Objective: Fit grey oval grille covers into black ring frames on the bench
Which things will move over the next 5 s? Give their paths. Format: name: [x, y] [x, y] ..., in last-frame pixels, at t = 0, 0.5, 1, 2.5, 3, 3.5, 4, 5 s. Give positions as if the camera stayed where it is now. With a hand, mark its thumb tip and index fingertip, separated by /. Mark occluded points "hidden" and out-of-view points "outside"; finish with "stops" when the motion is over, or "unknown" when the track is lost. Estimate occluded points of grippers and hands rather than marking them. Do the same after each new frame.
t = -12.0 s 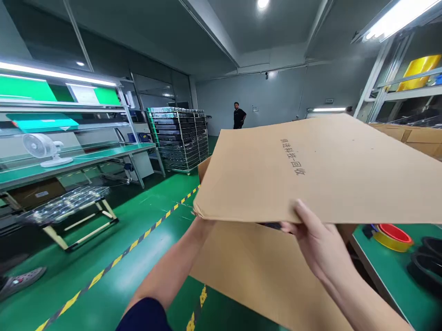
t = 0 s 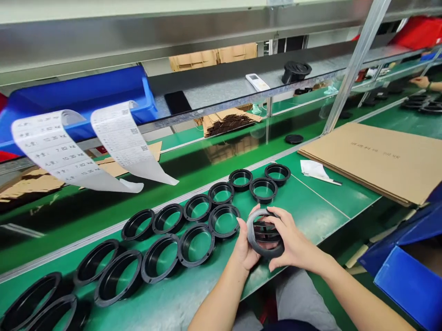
grey oval grille cover: [266, 234] [266, 233] [268, 236] [264, 199] stops
grey oval grille cover: [294, 139] [294, 139] [294, 139] [294, 139] [288, 143] [247, 158] [255, 222] [259, 225]
left hand: [240, 216]/[258, 206] [239, 212]/[259, 207] [246, 215]/[272, 218] unknown
right hand: [267, 271]/[264, 222] [268, 270]/[263, 220] [270, 270]/[260, 220] [270, 148]/[272, 149] [285, 140]/[286, 141] [253, 160]/[254, 159] [267, 230]/[257, 227] [278, 214]/[263, 214]

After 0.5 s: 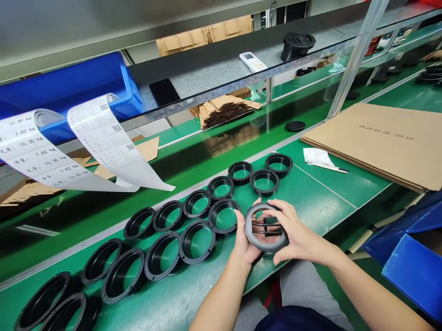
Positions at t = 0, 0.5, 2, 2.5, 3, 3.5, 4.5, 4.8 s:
grey oval grille cover: [267, 228] [269, 230] [264, 191] stops
grey oval grille cover: [295, 126] [295, 126] [295, 126] [289, 130] [245, 150] [255, 217] [260, 220] [260, 220]
left hand: [237, 208]/[259, 201] [246, 209]/[273, 212] unknown
right hand: [269, 266]/[263, 215] [272, 264]/[260, 214] [270, 137]/[271, 138] [285, 127]/[286, 128] [250, 152]/[252, 151] [266, 228]/[257, 224] [279, 210]/[263, 209] [279, 209]/[263, 205]

